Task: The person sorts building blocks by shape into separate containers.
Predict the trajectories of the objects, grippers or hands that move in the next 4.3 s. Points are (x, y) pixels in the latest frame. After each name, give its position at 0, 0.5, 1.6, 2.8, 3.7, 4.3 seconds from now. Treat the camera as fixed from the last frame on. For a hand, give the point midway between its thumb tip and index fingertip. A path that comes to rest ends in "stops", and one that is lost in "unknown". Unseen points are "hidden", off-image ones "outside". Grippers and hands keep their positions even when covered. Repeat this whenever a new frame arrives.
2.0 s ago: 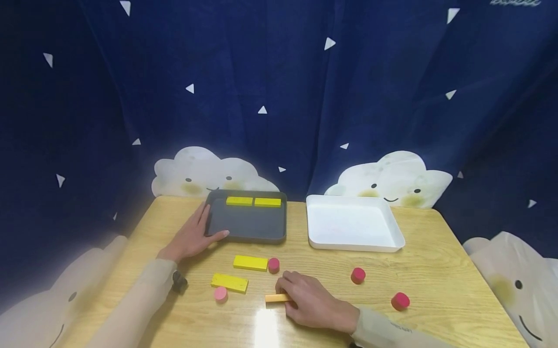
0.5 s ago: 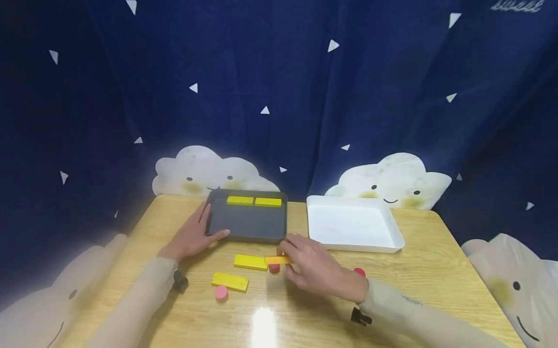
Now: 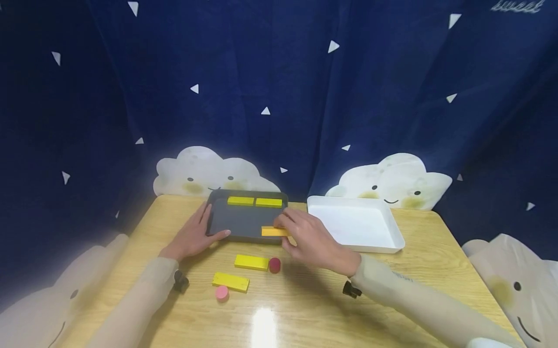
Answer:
orange rectangular block: (276, 231) (272, 216) (266, 204) (264, 206) (264, 212) (264, 211)
right hand: (283, 232) (279, 217) (272, 206) (270, 206) stops

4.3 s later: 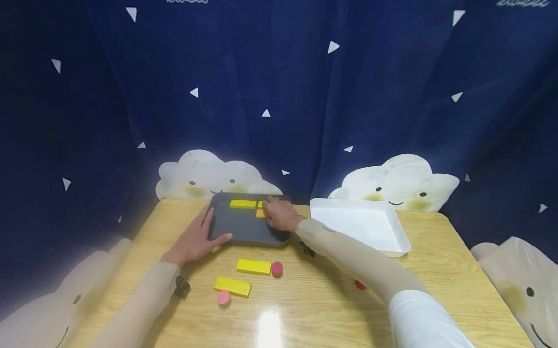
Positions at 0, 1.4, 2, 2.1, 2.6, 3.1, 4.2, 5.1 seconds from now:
right hand: (270, 213) (259, 219) (256, 236) (257, 239) (254, 255) (251, 264) (255, 267) (256, 272)

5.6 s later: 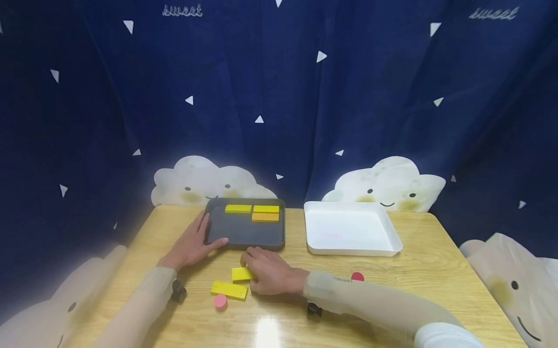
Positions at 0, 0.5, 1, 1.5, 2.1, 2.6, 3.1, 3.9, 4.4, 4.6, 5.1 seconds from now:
yellow rectangular block: (247, 275) (249, 263) (251, 258) (252, 253) (248, 241) (242, 228) (237, 216) (234, 214) stops
right hand: (251, 273) (253, 263) (257, 259) (258, 254) (256, 242) (250, 228) (244, 217) (240, 215) (241, 213) stops

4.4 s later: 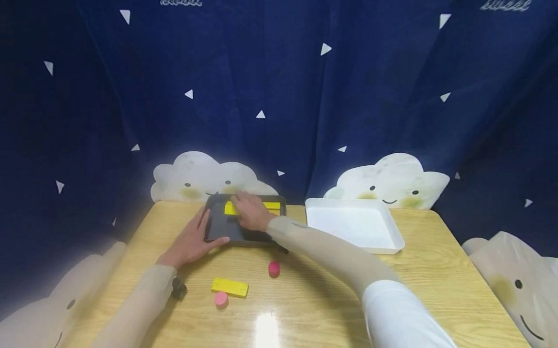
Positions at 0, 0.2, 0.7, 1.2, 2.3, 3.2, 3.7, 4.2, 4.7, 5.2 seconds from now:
right hand: (242, 210) (241, 209) (238, 208) (237, 209) (238, 210) (240, 210) (240, 218) (239, 230) (240, 248) (235, 262)

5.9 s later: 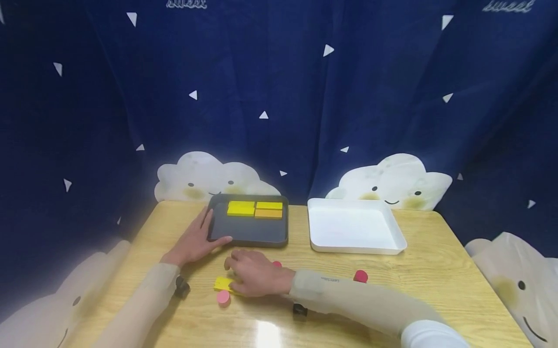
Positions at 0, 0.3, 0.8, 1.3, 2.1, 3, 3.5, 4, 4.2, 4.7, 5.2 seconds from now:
yellow rectangular block: (231, 286) (231, 286) (231, 286) (230, 285) (230, 285) (239, 286) (244, 289) (247, 288) (248, 287) (253, 277) (253, 261)
right hand: (232, 277) (231, 279) (234, 275) (232, 282) (234, 286) (244, 288) (250, 290) (255, 289) (255, 288) (259, 277) (259, 260)

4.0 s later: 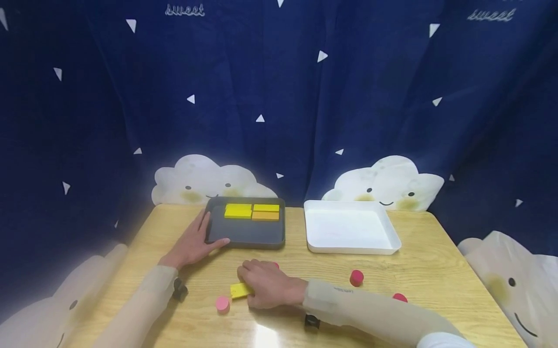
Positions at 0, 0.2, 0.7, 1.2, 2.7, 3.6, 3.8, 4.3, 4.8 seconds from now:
yellow rectangular block: (245, 289) (246, 288) (251, 278) (250, 262) (239, 219) (246, 221) stops
right hand: (252, 290) (253, 289) (257, 278) (256, 261) (244, 220) (249, 221) stops

